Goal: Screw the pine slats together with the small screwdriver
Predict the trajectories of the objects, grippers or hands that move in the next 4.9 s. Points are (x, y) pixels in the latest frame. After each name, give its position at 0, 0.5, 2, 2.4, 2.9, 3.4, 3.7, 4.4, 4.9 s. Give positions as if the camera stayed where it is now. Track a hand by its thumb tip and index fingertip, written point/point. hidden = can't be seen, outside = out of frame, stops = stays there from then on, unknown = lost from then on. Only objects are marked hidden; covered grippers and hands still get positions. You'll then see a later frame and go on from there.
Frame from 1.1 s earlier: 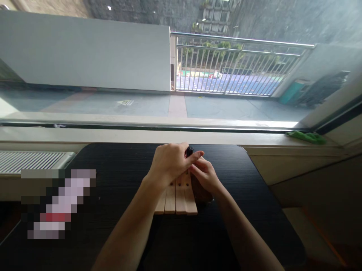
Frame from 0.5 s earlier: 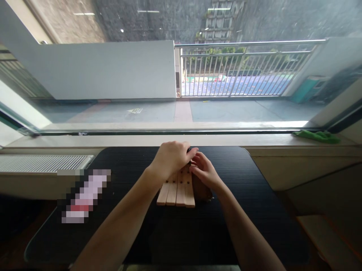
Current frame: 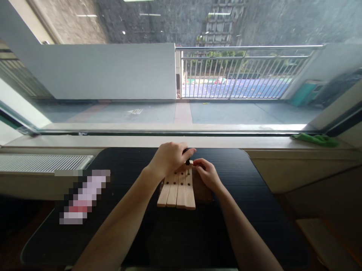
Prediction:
left hand: (194, 150)/(185, 157) (196, 152)/(183, 159) (197, 155)/(187, 164) (198, 155)/(187, 164) (198, 157)/(192, 156) (197, 157)/(190, 160) (197, 157)/(192, 160) (195, 155)/(194, 156) (195, 153)/(191, 155)

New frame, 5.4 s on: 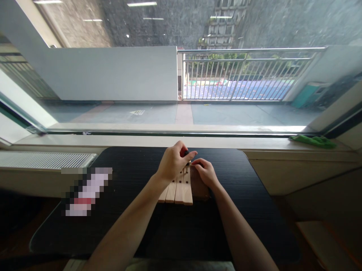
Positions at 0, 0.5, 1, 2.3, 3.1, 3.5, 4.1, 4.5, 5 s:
left hand: (197, 152)/(186, 155) (195, 152)/(188, 155) (194, 155)/(189, 155) (191, 156)/(193, 150) (190, 157)/(190, 150) (190, 158)/(189, 155) (191, 156)/(186, 151) (191, 157)/(186, 154) (191, 159)/(190, 155)
right hand: (196, 165)/(192, 166) (195, 165)/(192, 166) (196, 165)/(191, 165) (192, 167)/(187, 167) (185, 168)/(186, 168) stops

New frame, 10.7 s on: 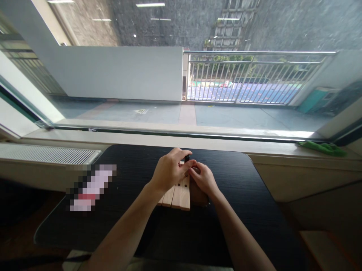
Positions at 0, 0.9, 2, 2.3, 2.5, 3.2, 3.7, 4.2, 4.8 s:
left hand: (194, 161)/(192, 155) (197, 163)/(195, 163) (196, 161)/(191, 158) (195, 161)/(190, 158) (194, 159)/(188, 159) (192, 159)/(188, 158) (191, 160)/(190, 157) (190, 159)/(191, 157) (191, 160)/(194, 157)

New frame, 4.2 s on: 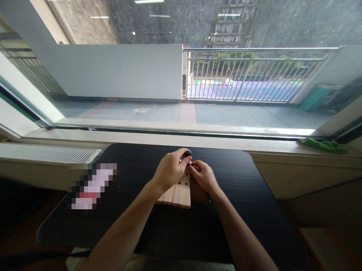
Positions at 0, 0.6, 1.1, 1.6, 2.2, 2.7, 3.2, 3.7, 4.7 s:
left hand: (190, 157)/(192, 155) (191, 158)/(194, 155) (195, 160)/(196, 155) (196, 160)/(190, 156) (195, 160)/(193, 155) (196, 162)/(192, 157) (195, 161)/(193, 156) (194, 160)/(194, 156) (197, 164)/(188, 161)

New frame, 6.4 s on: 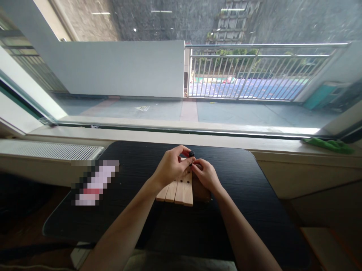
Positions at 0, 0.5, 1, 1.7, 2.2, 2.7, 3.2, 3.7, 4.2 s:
left hand: (195, 158)/(192, 153) (196, 160)/(197, 155) (198, 160)/(196, 156) (194, 156)/(191, 160) (196, 158)/(193, 164) (196, 159)/(195, 161) (195, 158)/(195, 160) (194, 165)/(188, 166) (192, 165)/(189, 167)
right hand: (191, 164)/(191, 166) (192, 165)/(191, 166) (191, 164)/(191, 166) (191, 164)/(191, 166) (191, 164)/(192, 167) (192, 165)/(191, 166) (200, 156)/(194, 151) (192, 157)/(185, 154) (190, 158)/(185, 156)

